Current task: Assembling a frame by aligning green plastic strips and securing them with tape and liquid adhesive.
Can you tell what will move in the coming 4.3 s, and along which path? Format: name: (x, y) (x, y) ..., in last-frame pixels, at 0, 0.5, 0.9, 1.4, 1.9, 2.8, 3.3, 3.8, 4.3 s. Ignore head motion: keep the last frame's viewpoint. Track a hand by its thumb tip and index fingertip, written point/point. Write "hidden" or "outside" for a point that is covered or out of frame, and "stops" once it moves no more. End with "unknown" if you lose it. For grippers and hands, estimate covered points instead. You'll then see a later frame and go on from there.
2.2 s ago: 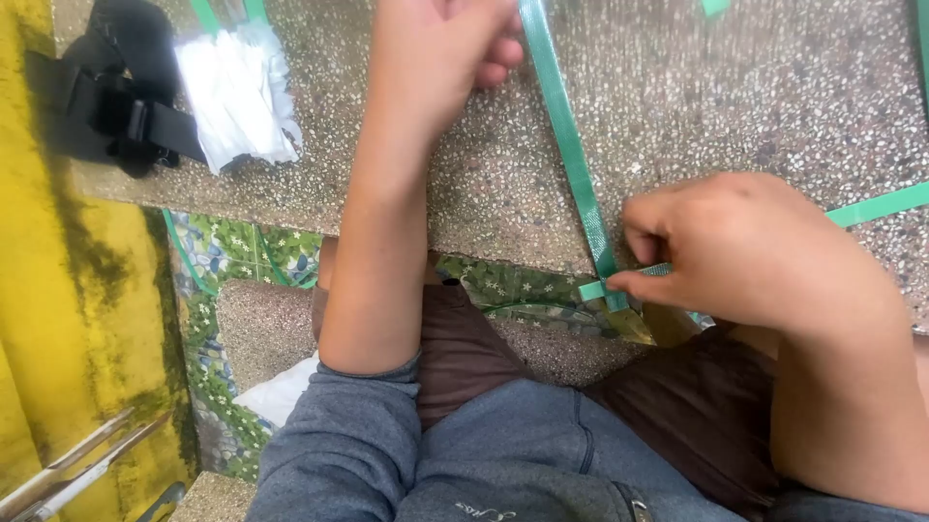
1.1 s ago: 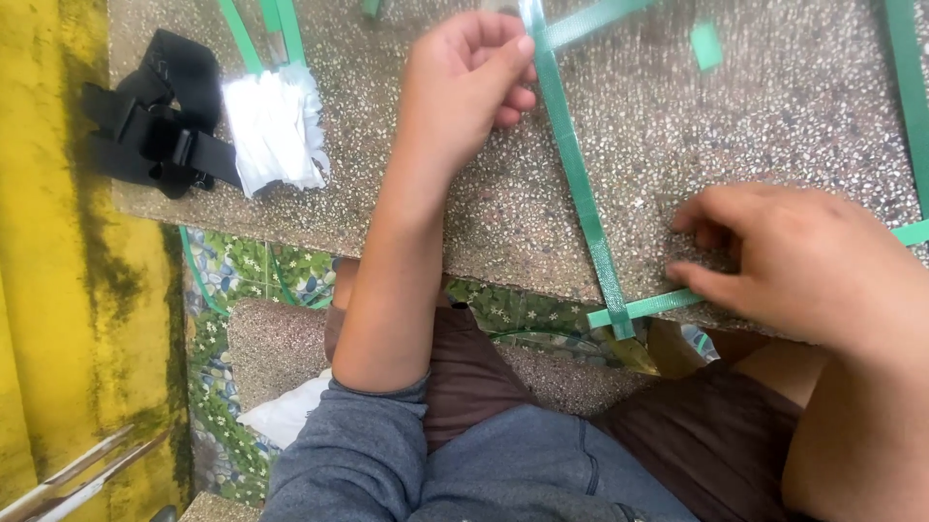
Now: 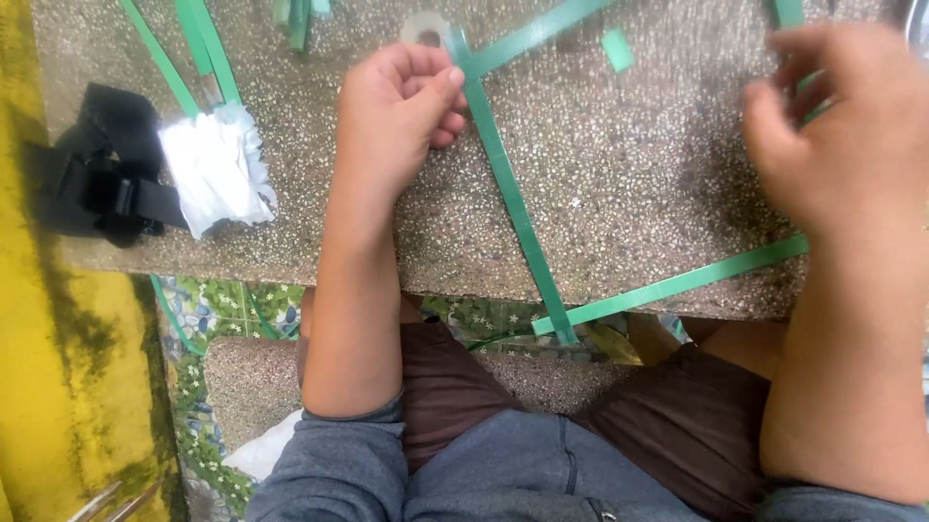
right hand: (760, 83)/(774, 48) (567, 186)/(523, 99) (777, 82)/(784, 37) (823, 50)/(835, 112) (777, 83)/(784, 91) (758, 82)/(748, 51) (801, 67)/(825, 103) (820, 74)/(846, 114) (801, 89)/(839, 113)

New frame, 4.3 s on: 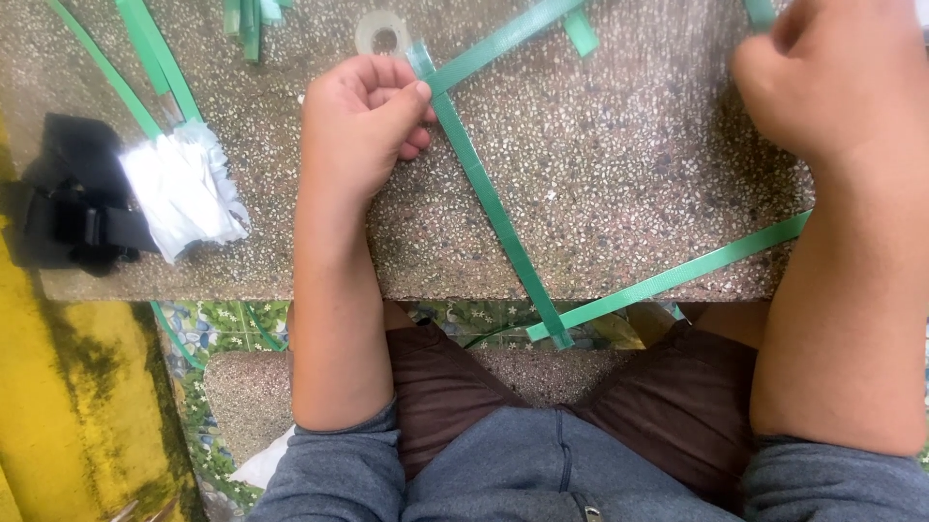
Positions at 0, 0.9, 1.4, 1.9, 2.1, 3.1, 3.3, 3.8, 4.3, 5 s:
right hand: (775, 60)/(814, 83) (874, 139)/(921, 139) (848, 186)/(905, 182) (812, 131)/(851, 113) (794, 134)/(831, 102) (814, 141)/(824, 105) (817, 143)/(825, 105) (816, 140)/(826, 107) (811, 140)/(825, 103) (812, 146)/(829, 98)

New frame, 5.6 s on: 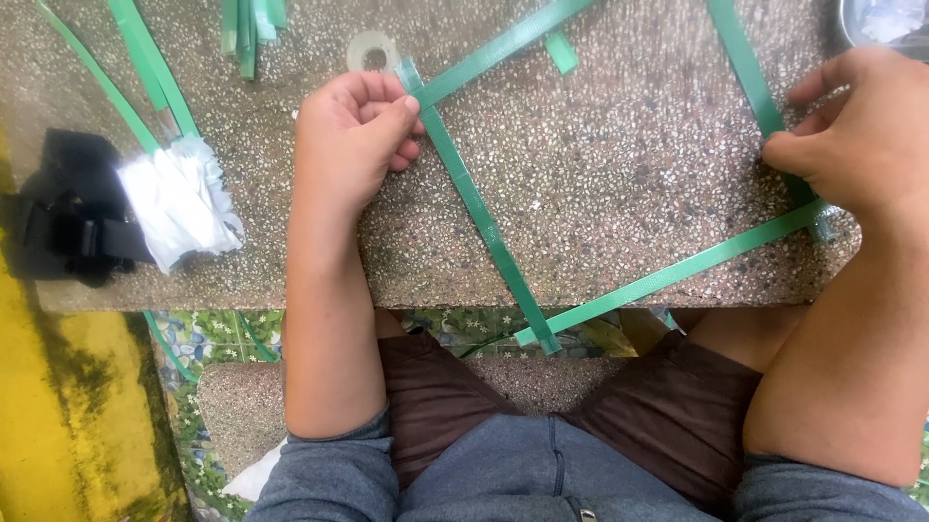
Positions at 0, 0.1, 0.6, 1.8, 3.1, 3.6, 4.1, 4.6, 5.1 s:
right hand: (780, 152)/(797, 109) (782, 142)/(796, 101) (691, 61)/(695, 33) (653, 52)/(662, 51) (736, 28)/outside (733, 37)/(754, 44) (728, 45)/(737, 32) stops

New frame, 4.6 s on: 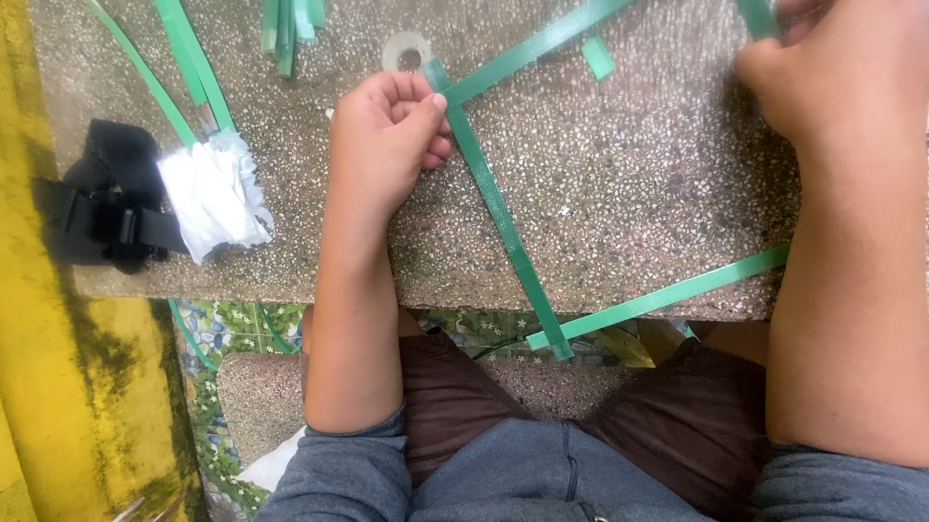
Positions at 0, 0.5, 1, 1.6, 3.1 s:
right hand: (765, 58)/(786, 46) (769, 57)/(786, 40) (789, 47)/(819, 58) (829, 35)/(859, 37) (794, 37)/(818, 67)

